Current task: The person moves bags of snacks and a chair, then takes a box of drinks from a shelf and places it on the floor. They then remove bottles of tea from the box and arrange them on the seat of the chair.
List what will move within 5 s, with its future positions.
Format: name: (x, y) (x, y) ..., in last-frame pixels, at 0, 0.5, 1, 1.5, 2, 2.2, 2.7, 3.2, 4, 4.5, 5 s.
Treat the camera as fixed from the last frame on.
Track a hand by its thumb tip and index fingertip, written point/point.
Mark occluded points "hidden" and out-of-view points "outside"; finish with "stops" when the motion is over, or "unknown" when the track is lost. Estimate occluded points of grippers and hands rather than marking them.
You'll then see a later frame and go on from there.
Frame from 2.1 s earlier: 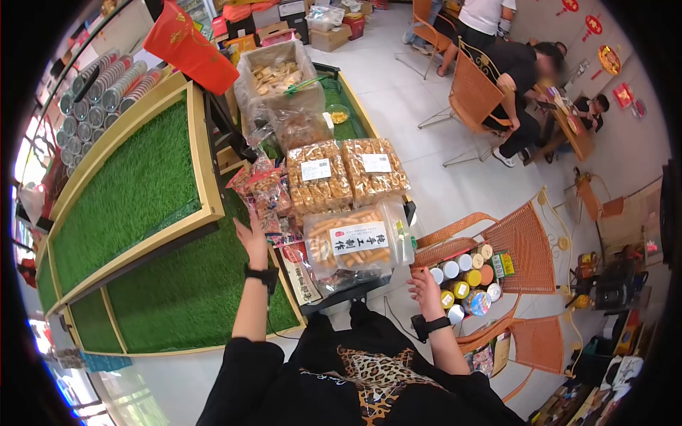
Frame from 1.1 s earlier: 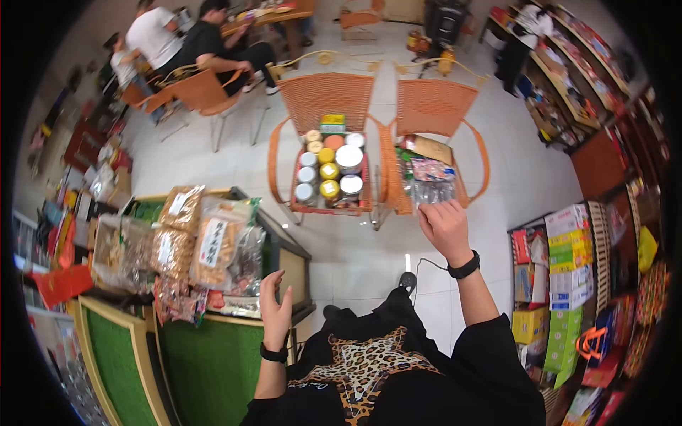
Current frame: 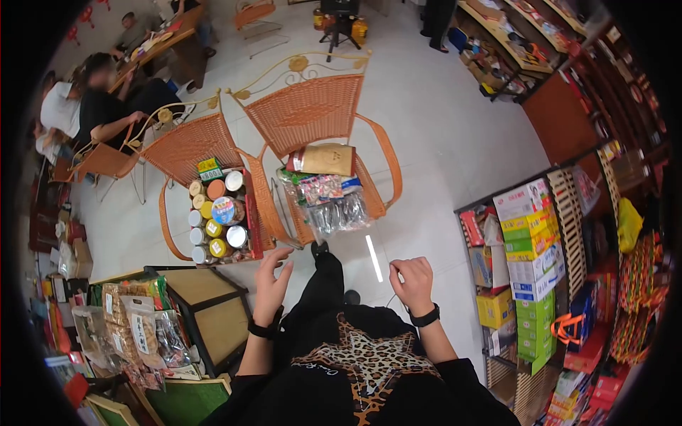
pink and blue walnut snack bag: (325, 189) (325, 189) (324, 188) (320, 197) (289, 221) (261, 275) (241, 406) (232, 425) (152, 377) (108, 373) (122, 369)
pink and blue walnut snack bag: hidden hidden hidden (303, 202) (275, 240) (250, 300) outside outside (158, 401) (144, 377) (151, 374)
left hand: (290, 264)/(289, 251) (294, 195)/(297, 198) (316, 192)/(313, 200) (316, 196)/(321, 198) (296, 232)/(286, 222) (263, 294)/(258, 283) (250, 421)/(238, 408) outside (155, 402)/(156, 394) (146, 378)/(148, 380) (149, 376)/(145, 390)
right hand: (394, 266)/(397, 267) (345, 182)/(347, 182) (337, 184)/(341, 188) (329, 203)/(332, 198) (306, 237)/(300, 229) (281, 289)/(269, 276) (255, 416)/(244, 401) outside (152, 384)/(152, 375) (107, 380)/(110, 372) (125, 370)/(112, 359)

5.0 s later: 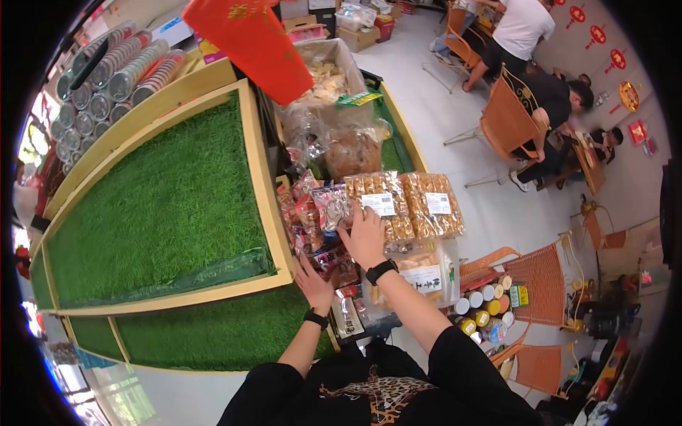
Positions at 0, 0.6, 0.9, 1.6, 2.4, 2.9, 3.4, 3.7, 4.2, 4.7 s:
stack of snack bags with brown paper pouch: (496, 372) (496, 372) (496, 372) (496, 372) (496, 372) (497, 372) (489, 375) (481, 379) stops
left hand: (336, 270)/(301, 253) (361, 317)/(330, 299) (448, 390)/(456, 374) outside/(498, 421) (521, 396)/(520, 394) (501, 375)/(496, 375) (498, 372)/(497, 370) (491, 375)/(489, 371) (492, 366)/(488, 359) (495, 371)/(492, 354)
right hand: (342, 229)/(358, 201) (472, 343)/(481, 329) (494, 411)/(499, 406) outside (522, 423)/(522, 421) (509, 382)/(510, 382) (504, 382)/(503, 385) (491, 392)/(489, 393) (503, 384)/(496, 384) (501, 384)/(495, 383)

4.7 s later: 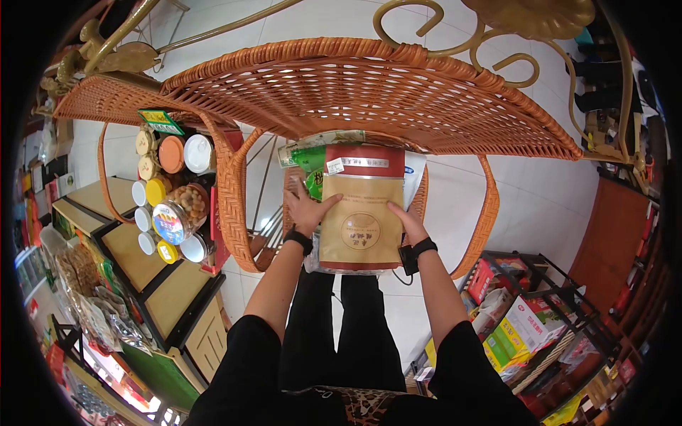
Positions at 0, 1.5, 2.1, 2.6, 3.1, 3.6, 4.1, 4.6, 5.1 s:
stack of snack bags with brown paper pouch: (360, 209) (380, 248) (391, 294) (358, 249) (358, 258) (328, 407) outside outside hidden
left hand: (341, 199)/(302, 178) (346, 249)/(333, 232) (357, 289)/(346, 279) (328, 247)/(304, 227) (334, 261)/(328, 244) (301, 415)/(282, 369) outside/(192, 406) outside/(148, 410) (74, 382)/(72, 373)
right hand: (391, 204)/(391, 200) (407, 278)/(417, 254) (417, 312)/(425, 287) (387, 258)/(397, 244) (395, 264)/(391, 257) (415, 364)/(409, 334) outside/(210, 408) (143, 421)/(135, 399) unknown

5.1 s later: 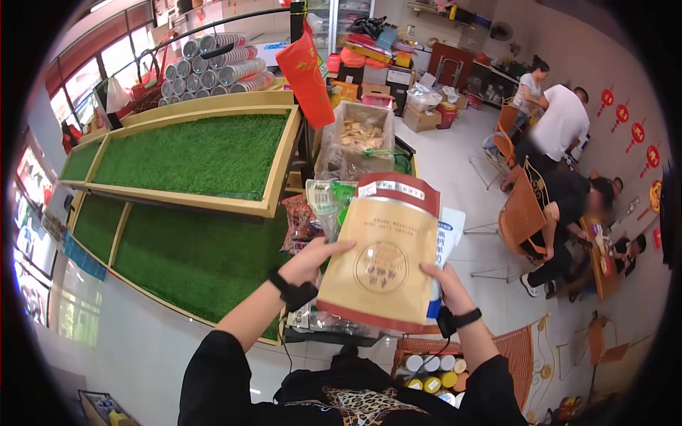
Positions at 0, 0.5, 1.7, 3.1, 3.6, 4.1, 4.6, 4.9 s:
stack of snack bags with brown paper pouch: (384, 250) (366, 221) (372, 216) (374, 199) stops
left hand: (352, 244)/(358, 243) (344, 210)/(340, 207) (334, 217)/(314, 204) outside outside outside outside outside
right hand: (424, 268)/(419, 256) (402, 221)/(397, 225) (420, 229)/(427, 233) outside unknown

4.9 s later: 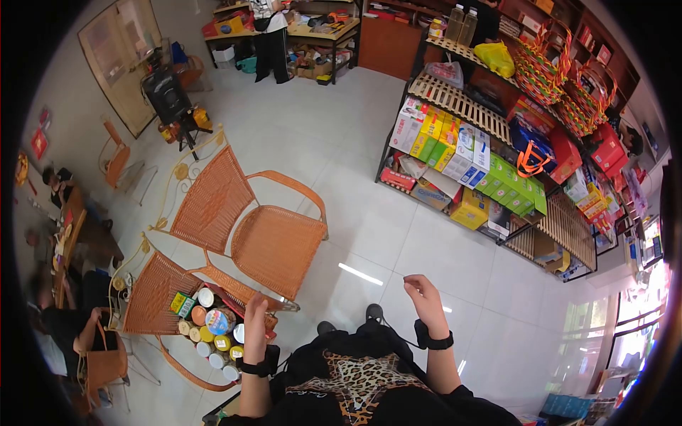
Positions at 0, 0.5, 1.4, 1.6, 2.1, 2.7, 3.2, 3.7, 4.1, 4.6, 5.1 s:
orange wicker armchair: (254, 226) (254, 226) (254, 226) (254, 226) (254, 226) (254, 226) (254, 226) (249, 230) (253, 231) (283, 186) (314, 136)
left hand: (263, 302)/(259, 294) (261, 305)/(254, 295) (240, 312)/(230, 303) (237, 314)/(227, 304) (231, 318)/(222, 313) (232, 276)/(224, 283) (277, 317)/(283, 324) (251, 281)/(242, 287) (251, 284)/(239, 300) (267, 237)/(266, 245) (314, 162)/(308, 171)
right hand: (406, 286)/(407, 280) (399, 280)/(399, 274) (378, 274)/(387, 253) (372, 275)/(376, 259) (346, 258)/(347, 250) (307, 176)/(307, 171) (296, 200)/(301, 189) (302, 194)/(305, 180) (301, 196)/(302, 186) (329, 158)/(330, 150) (357, 119)/(359, 114)

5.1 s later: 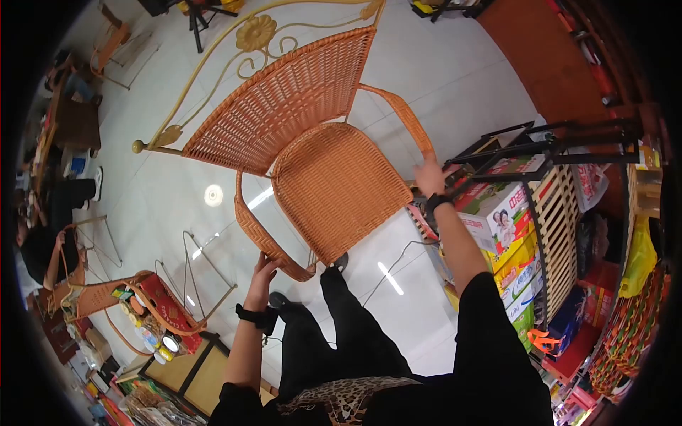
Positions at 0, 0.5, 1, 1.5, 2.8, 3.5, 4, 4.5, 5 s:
orange wicker armchair: (323, 154) (305, 168) (305, 168) (305, 168) hidden hidden hidden hidden hidden
left hand: (275, 263)/(268, 248) (269, 272)/(263, 257) outside/(206, 410) outside outside outside outside outside outside
right hand: (417, 169)/(427, 158) (366, 280)/(367, 273) (260, 396)/(252, 393) outside outside outside outside outside outside

